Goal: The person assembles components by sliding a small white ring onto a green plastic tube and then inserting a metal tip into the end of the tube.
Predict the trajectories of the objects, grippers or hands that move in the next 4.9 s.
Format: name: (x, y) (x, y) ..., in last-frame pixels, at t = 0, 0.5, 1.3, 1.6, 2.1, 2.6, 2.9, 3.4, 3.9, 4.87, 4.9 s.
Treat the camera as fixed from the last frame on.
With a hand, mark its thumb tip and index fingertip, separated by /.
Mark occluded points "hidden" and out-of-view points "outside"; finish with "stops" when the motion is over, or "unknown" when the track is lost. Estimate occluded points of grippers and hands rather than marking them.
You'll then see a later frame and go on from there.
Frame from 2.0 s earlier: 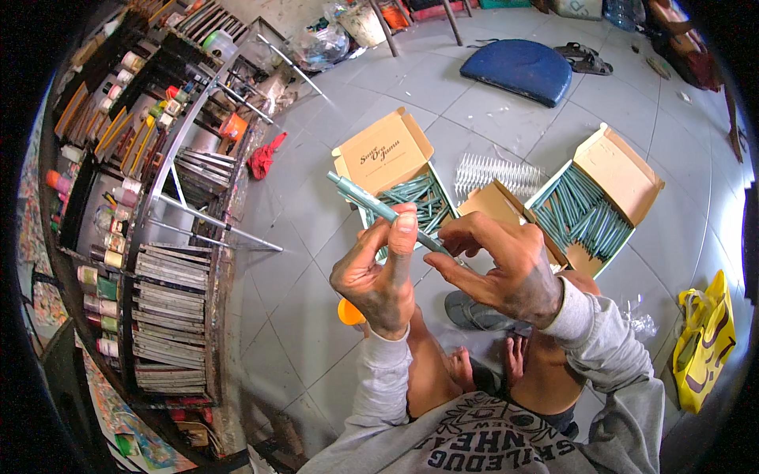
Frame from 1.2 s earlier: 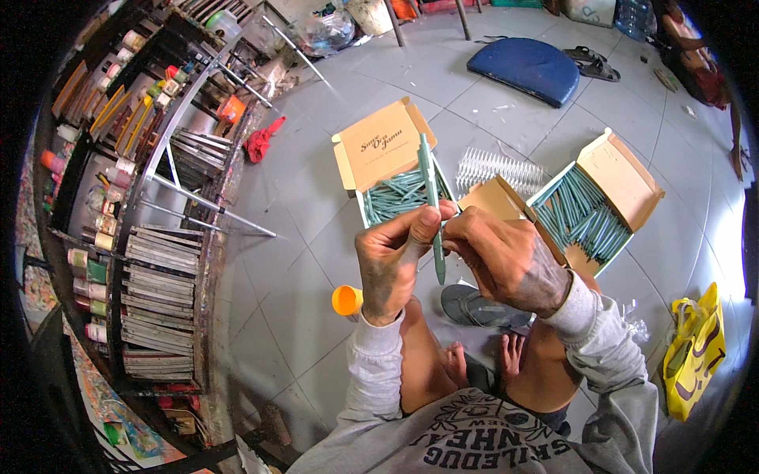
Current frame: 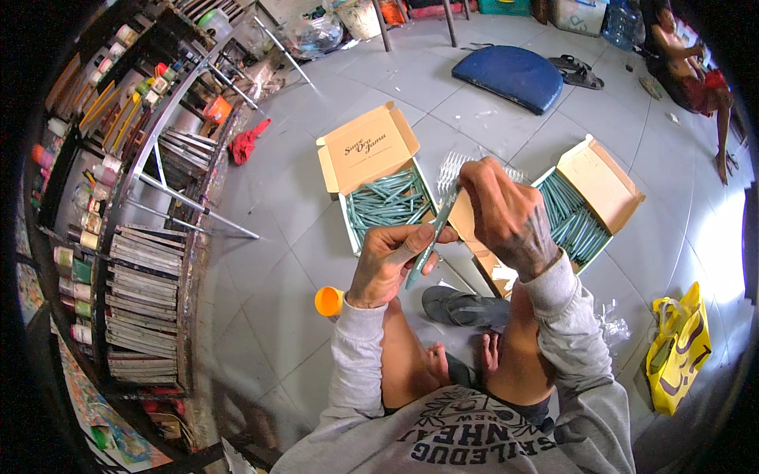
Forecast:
green plastic pen with white lettering: (434, 233) (446, 229) (430, 217) (414, 219) (403, 277) (442, 332) (442, 319) (469, 289) (491, 310) (492, 301) (492, 301)
strip of clear tape: (457, 193) (515, 156) hidden hidden hidden hidden hidden hidden hidden hidden hidden
left hand: (425, 231)/(444, 241) (434, 229)/(448, 240) (428, 206)/(446, 218) (413, 199)/(435, 208) (399, 267)/(405, 272) (439, 325)/(435, 332) (447, 289)/(456, 307) (482, 257)/(492, 264) (493, 284)/(500, 295) (490, 274)/(500, 284) (490, 274)/(500, 284)
right hand: (477, 194)/(474, 176) (547, 144)/(546, 132) (553, 331)/(556, 333) (542, 336)/(542, 335) (519, 337)/(516, 329) (464, 338)/(459, 325) (461, 339)/(459, 336) (518, 358)/(518, 354) (482, 366)/(486, 342) stops

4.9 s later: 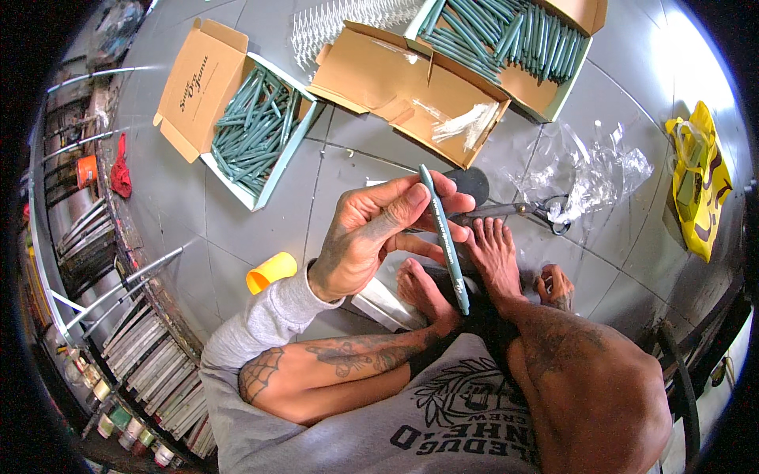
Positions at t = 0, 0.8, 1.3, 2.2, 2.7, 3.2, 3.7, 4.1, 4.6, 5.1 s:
green plastic pen with white lettering: (445, 237) (438, 244) (440, 231) (420, 224) (440, 225) (466, 229) (472, 250) (441, 265) (438, 274) (447, 278)
small thin wooden stick: hidden hidden hidden hidden hidden hidden (563, 247) (517, 224) (474, 261) (475, 259)
left hand: (416, 188)/(448, 189) (415, 186)/(446, 185) (427, 176)/(451, 177) (405, 171)/(426, 170) (433, 177)/(448, 177) (461, 184)/(478, 185) (477, 196)/(492, 196) (433, 204)/(462, 200) (421, 226)/(449, 204) (433, 229)/(457, 203)
right hand: (477, 255)/(470, 226) (478, 256)/(469, 225) (476, 254)/(473, 230) (468, 249)/(469, 232) (476, 255)/(480, 243) (485, 259)/(490, 252) (561, 265)/(560, 257) (534, 236)/(528, 222) (502, 255)/(508, 246) (502, 265)/(509, 257)

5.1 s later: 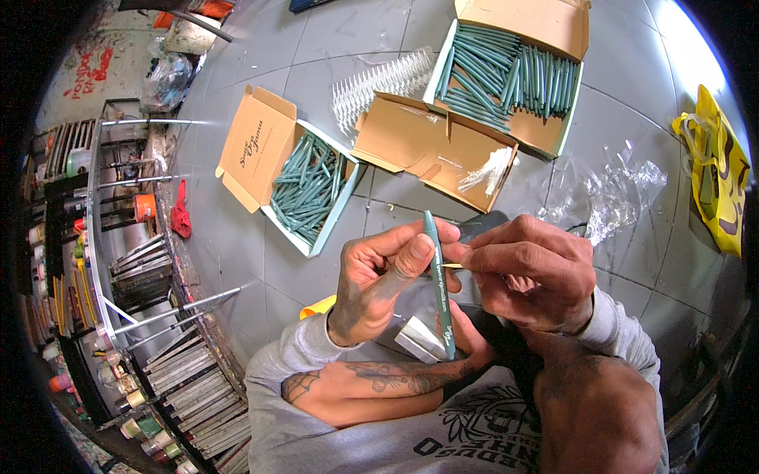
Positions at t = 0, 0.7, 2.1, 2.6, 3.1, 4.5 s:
green plastic pen with white lettering: (441, 284) (444, 280) (439, 282) (443, 284) (445, 281) (448, 268)
small thin wooden stick: (454, 265) (455, 261) (451, 264) (454, 263) (457, 261) (494, 221)
left hand: (422, 245)/(450, 232) (428, 244)/(455, 228) (427, 243)/(452, 236) (425, 245)/(455, 233) (425, 243)/(455, 231) (420, 228)/(453, 220)
right hand: (484, 273)/(478, 261) (486, 272)/(478, 259) (479, 276)/(474, 262) (486, 271)/(475, 260) (488, 268)/(476, 255) (521, 236)/(502, 216)

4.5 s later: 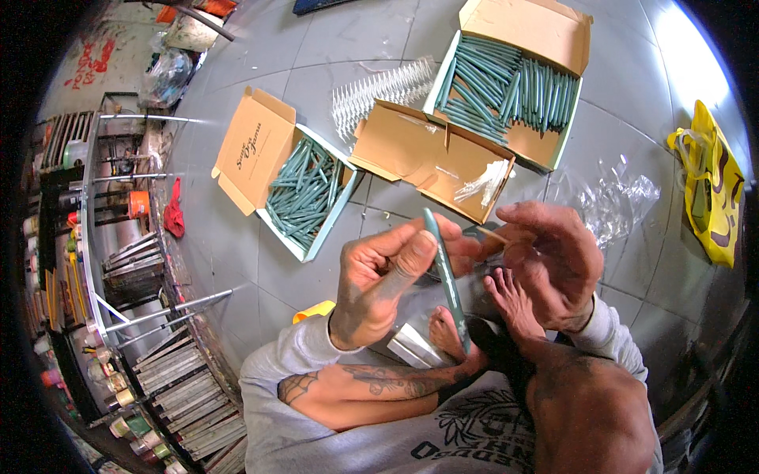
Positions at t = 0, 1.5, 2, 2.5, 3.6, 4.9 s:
green plastic pen with white lettering: (448, 280) (415, 241) (426, 251) (413, 262) (136, 151) (120, 312)
small thin wooden stick: (492, 235) (470, 256) (476, 261) (462, 252) (480, 267) (480, 267)
left hand: (423, 241)/(454, 233) (383, 248)/(424, 226) (406, 263)/(423, 232) (368, 211)/(407, 185) (96, 325)/(128, 192) (83, 334)/(102, 284)
right hand: (518, 251)/(501, 232) (455, 279)/(441, 259) (454, 276)/(453, 267) (475, 253)/(471, 249) (225, 262)/(227, 228) (182, 333)/(177, 328)

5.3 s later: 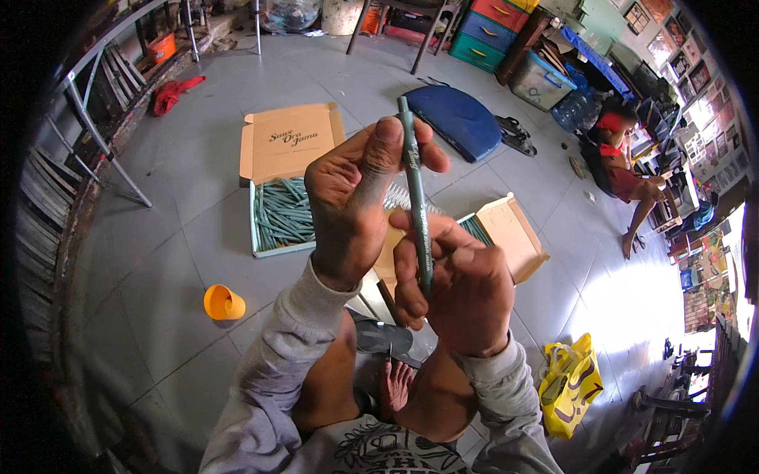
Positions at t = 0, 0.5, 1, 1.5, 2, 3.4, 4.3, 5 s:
green plastic pen with white lettering: (416, 196) (415, 193) (430, 202) (392, 191) (432, 261) (447, 317) stops
left hand: (391, 123)/(432, 144) (390, 133)/(422, 150) (424, 163)/(429, 170) (345, 137)/(384, 137) (414, 273)/(432, 244) (439, 317)/(447, 330) (435, 322)/(448, 334) (437, 332)/(453, 330)
right hand: (455, 264)/(395, 219) (431, 281)/(394, 262) (437, 280)/(401, 276) (445, 263)/(407, 250) (451, 276)/(456, 256) (473, 291)/(468, 287) (475, 296)/(470, 292) (481, 291)/(472, 292)

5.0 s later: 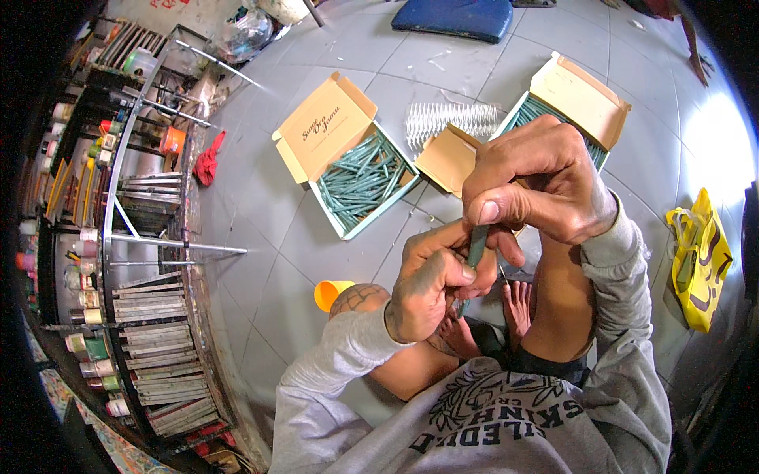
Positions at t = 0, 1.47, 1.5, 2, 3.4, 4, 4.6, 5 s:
green plastic pen with white lettering: (474, 255) (472, 256) (474, 256) (468, 214) (415, 152) (419, 152) (409, 153) (426, 154)
left hand: (467, 273)/(504, 256) (463, 276)/(504, 252) (462, 272)/(502, 247) (348, 191)/(365, 171) (420, 209)/(429, 194) (428, 203)/(429, 188) (420, 203)/(420, 182) (440, 201)/(435, 188)
right hand: (477, 214)/(484, 212) (475, 217)/(482, 215) (476, 212)/(483, 212) (513, 131)/(500, 143) (423, 186)/(406, 195) (430, 171)/(409, 190) (425, 183)/(395, 192) (439, 171)/(416, 191)

